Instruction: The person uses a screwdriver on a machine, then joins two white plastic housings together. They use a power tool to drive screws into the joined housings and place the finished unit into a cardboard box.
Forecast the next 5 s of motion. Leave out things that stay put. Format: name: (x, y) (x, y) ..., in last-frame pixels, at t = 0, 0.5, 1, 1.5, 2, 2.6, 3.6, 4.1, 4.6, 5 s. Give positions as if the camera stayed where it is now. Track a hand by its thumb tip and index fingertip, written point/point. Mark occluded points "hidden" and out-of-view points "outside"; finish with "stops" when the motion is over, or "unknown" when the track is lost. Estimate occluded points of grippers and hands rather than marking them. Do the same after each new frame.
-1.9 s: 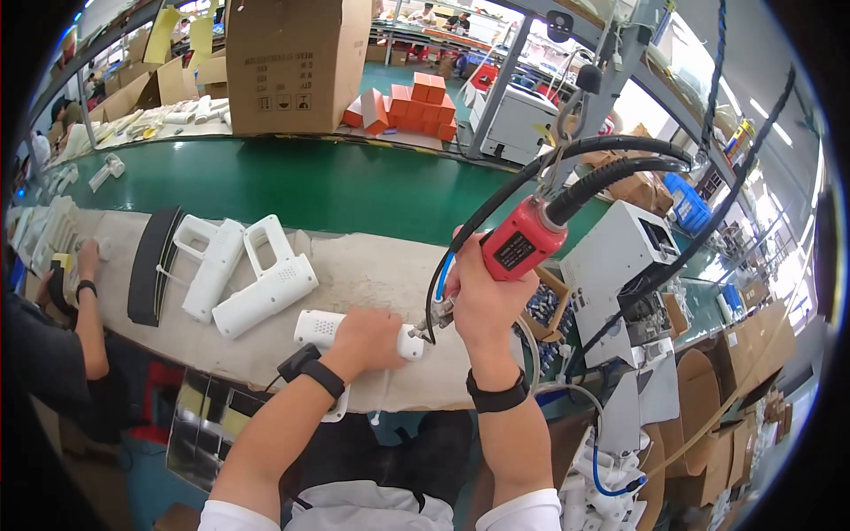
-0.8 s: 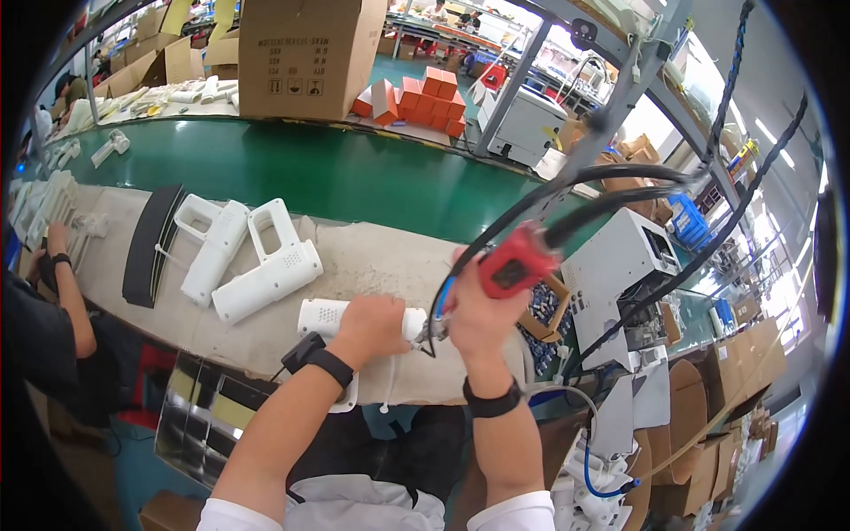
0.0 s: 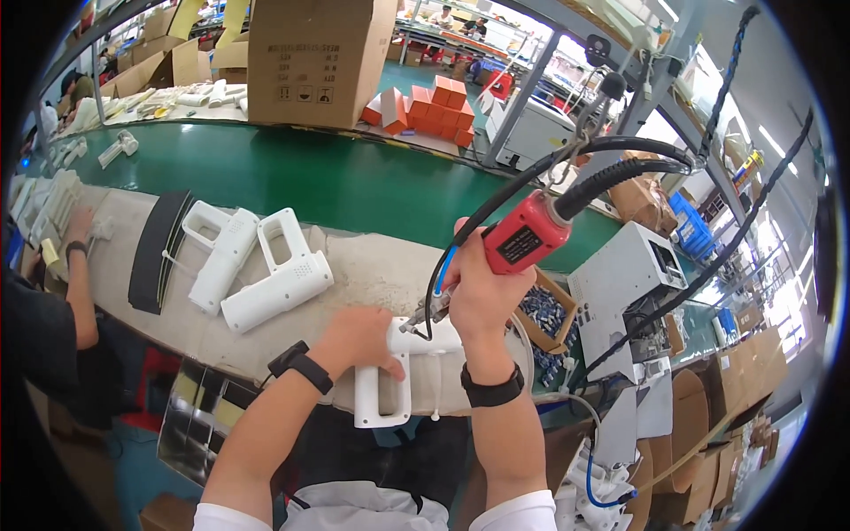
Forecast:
red power screwdriver: (519, 240) (473, 241) (496, 267) (559, 242) (458, 223) (517, 226) (520, 239) (547, 244) (557, 250) (559, 243)
white plastic housing with handle: (396, 345) (396, 346) (403, 337) (403, 338) (410, 343) stops
left hand: (398, 373)/(379, 329) (404, 372)/(385, 326) (406, 354)/(388, 313) (393, 360)/(363, 311) (402, 364)/(376, 317) (404, 352)/(376, 305) (383, 339)/(386, 327) (381, 332)/(384, 324) (380, 329)/(384, 319) (379, 324)/(382, 311)
right hand: (468, 225)/(461, 229) (433, 232)/(431, 236) (449, 254)/(458, 261) (485, 221)/(483, 221) (412, 221)/(408, 222) (456, 205)/(459, 217) (453, 223)/(449, 231) (474, 221)/(468, 226) (479, 223)/(479, 227) (479, 219)/(478, 222)

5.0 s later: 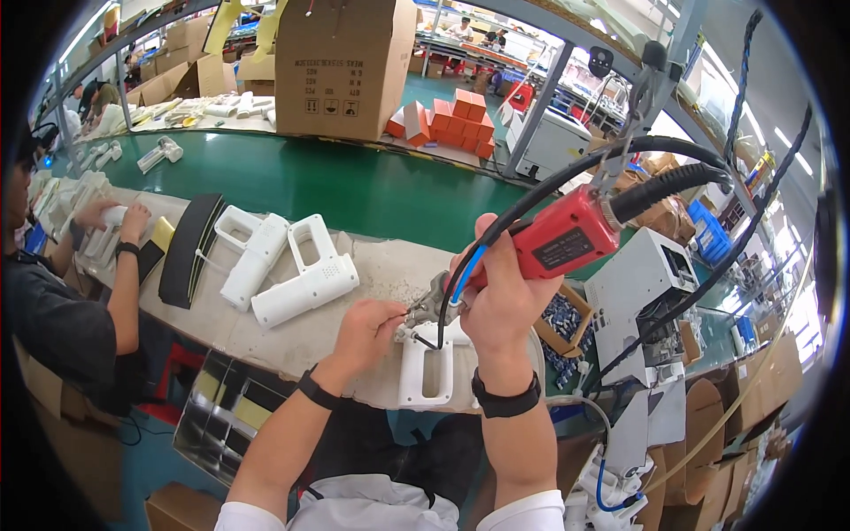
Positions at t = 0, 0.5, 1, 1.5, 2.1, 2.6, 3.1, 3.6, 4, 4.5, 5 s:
red power screwdriver: (558, 240) (493, 224) (488, 230) (470, 248) (523, 246) (507, 254) (565, 275) (578, 279) (496, 270) (565, 236) (522, 251)
white plastic housing with handle: (433, 337) (433, 336) (431, 332) (431, 332) (435, 328) (432, 327) (433, 292) (426, 292) (421, 292) (415, 304) (396, 399)
left hand: (401, 323)/(404, 311) (421, 359)/(396, 310) (422, 348)/(405, 315) (428, 356)/(397, 300) (428, 357)/(396, 302) (430, 356)/(397, 304) (418, 324)/(390, 278) unknown
right hand: (487, 219)/(487, 223) (451, 217)/(444, 218) (451, 221)/(448, 223) (431, 241)/(428, 248) (472, 239)/(467, 241) (465, 244)/(464, 250) (512, 266)/(507, 270) (507, 264)/(504, 264) (445, 270)/(448, 273) (529, 243)/(536, 230) (455, 430)/(456, 405)

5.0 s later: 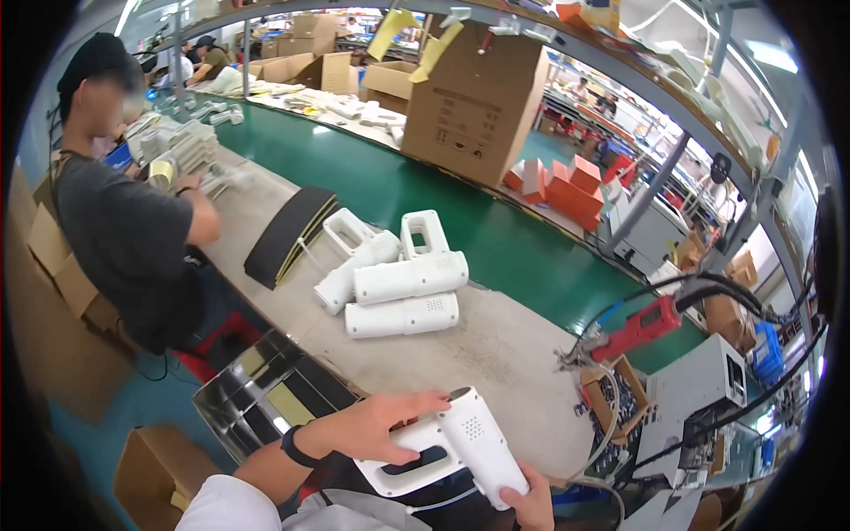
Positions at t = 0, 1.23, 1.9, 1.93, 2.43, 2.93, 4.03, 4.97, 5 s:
red power screwdriver: (637, 331) (637, 331) (637, 331) (637, 331) (694, 375) (667, 362) (637, 373) (615, 317) (616, 316)
white plastic housing with handle: (413, 272) (427, 294) (501, 402) (502, 404) (485, 373) (488, 379) (481, 377) (503, 392) (502, 392)
left hand: (421, 451)/(450, 394) (380, 330)/(390, 300) (456, 468)/(480, 440) (460, 467)/(492, 440) (505, 415)/(529, 389) (521, 419)/(523, 393) (517, 420)/(529, 382) (499, 420)/(492, 376) (499, 420)/(491, 376)
right hand: (502, 483)/(509, 461) outside (577, 393)/(631, 366) (586, 369)/(635, 347) (650, 357)/(660, 354) (629, 344)/(629, 348) (597, 359)/(601, 364) (576, 306)/(579, 316) (574, 306)/(577, 315)

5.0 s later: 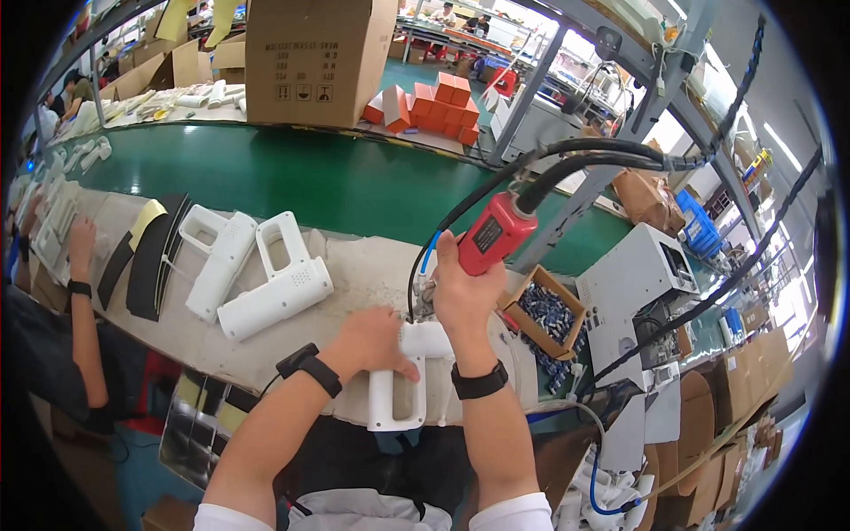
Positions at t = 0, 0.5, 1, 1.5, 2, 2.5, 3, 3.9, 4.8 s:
red power screwdriver: (493, 236) (563, 264) (524, 280) (474, 218) (444, 233) (474, 251) (530, 259) (579, 295) (581, 308)
white plastic housing with handle: (408, 348) (410, 339) (411, 339) (415, 341) (415, 341) (418, 337) (419, 331) (414, 296) (414, 296)
left hand: (414, 380)/(390, 333) (416, 366)/(399, 321) (400, 362)/(375, 308) (402, 368)/(373, 321) (406, 366)/(377, 318) (410, 370)/(371, 310) (408, 369)/(371, 310) (406, 338)/(375, 289) (407, 339)/(380, 289)
right hand: (441, 236)/(450, 245) (489, 250)/(496, 257) (465, 264)/(473, 271) (418, 214)/(426, 224) (401, 225)/(410, 234) (407, 249)/(417, 257) (442, 248)/(452, 259) (505, 277)/(514, 277) (498, 283)/(505, 290)

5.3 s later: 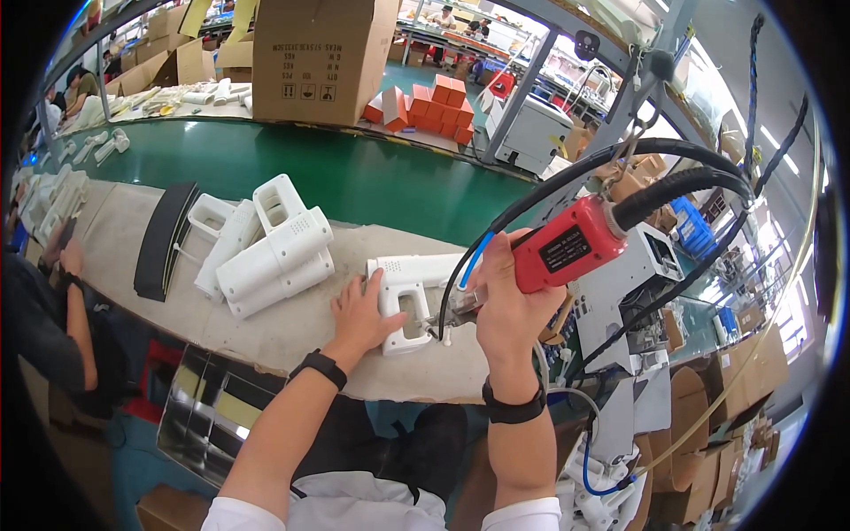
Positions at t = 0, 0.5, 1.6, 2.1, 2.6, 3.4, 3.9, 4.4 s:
red power screwdriver: (563, 248) (489, 254) (532, 236) (532, 236) (532, 236) (506, 214) (619, 270) (573, 258)
white plastic housing with handle: (409, 279) (401, 281) (365, 403) (508, 517) hidden hidden hidden hidden
white plastic housing with handle: (276, 248) (276, 248) (276, 248) hidden hidden (396, 338) (380, 330) (385, 335)
left hand: (402, 318)/(378, 272) (403, 321)/(378, 275) (310, 434)/(309, 370) unknown
right hand: (495, 236)/(495, 247) (425, 256)/(434, 262) (426, 418)/(426, 396) outside/(538, 525) (585, 523)/(570, 524) (457, 224)/(501, 203) (550, 258)/(557, 257) (516, 250)/(518, 257)

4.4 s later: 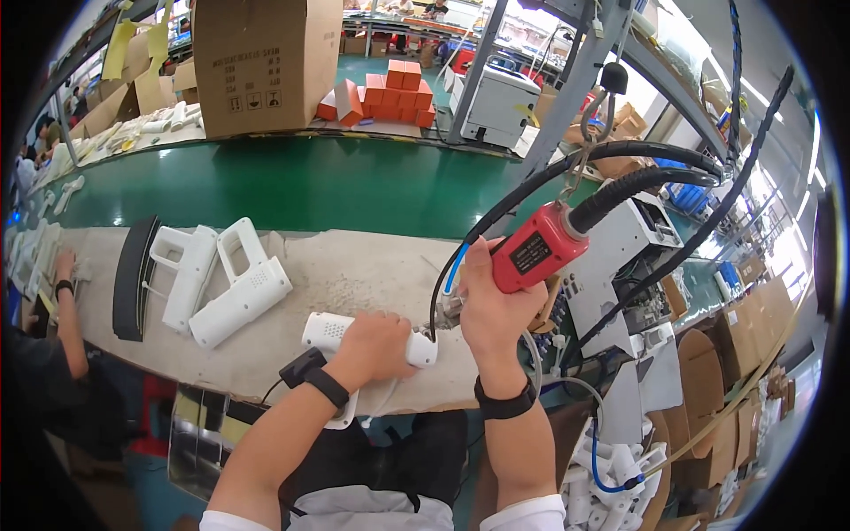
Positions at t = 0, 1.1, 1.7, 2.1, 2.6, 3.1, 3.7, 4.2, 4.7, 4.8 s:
red power screwdriver: (533, 252) (490, 276) (433, 208) (387, 224) (443, 243) (471, 222) (363, 212) (389, 210) (342, 245) (350, 244)
white plastic housing with handle: (359, 345) (351, 339) (375, 339) (375, 342) (382, 326) (378, 324) (394, 341) (398, 324) stops
left hand: (410, 369)/(397, 338) (388, 362)/(383, 309) (375, 375)/(355, 327) (377, 373)/(359, 317) (384, 360)/(363, 313) (370, 359)/(340, 311) (385, 364)/(357, 323) (387, 350)/(347, 303) (392, 363)/(354, 308) (391, 364)/(351, 309)
right hand: (471, 242)/(477, 250) (438, 264)/(447, 273) (386, 209)/(399, 220) (362, 224)/(377, 231) (391, 245)/(408, 246) (397, 216)/(409, 222) (346, 213)/(357, 227) (351, 215)/(368, 218) (324, 248)/(341, 254) (330, 244)/(347, 249)

